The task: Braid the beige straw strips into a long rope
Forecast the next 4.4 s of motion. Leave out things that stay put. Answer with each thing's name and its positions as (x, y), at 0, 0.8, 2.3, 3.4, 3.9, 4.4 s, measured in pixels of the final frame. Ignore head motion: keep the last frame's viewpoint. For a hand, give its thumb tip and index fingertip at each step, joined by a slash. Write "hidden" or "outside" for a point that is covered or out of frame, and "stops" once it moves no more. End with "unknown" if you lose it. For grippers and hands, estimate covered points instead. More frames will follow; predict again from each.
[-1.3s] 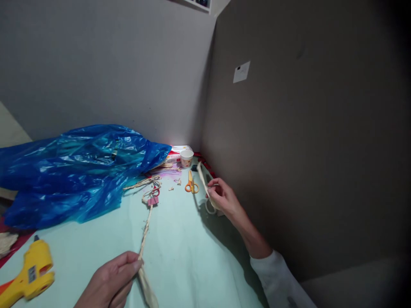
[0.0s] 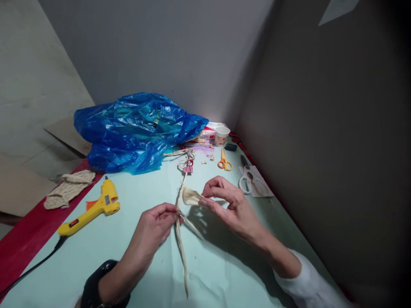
long beige straw strip: (198, 200) (216, 264) (207, 267) (212, 270) (282, 208) (214, 276)
left hand: (184, 212)/(181, 213) (186, 214)/(185, 214) (187, 215)/(187, 219) (189, 217)/(191, 218) (183, 218)/(181, 225) (186, 217)/(182, 225)
right hand: (202, 201)/(201, 205) (192, 221)/(195, 225) (187, 216)/(188, 222) (187, 217)/(190, 217) unknown

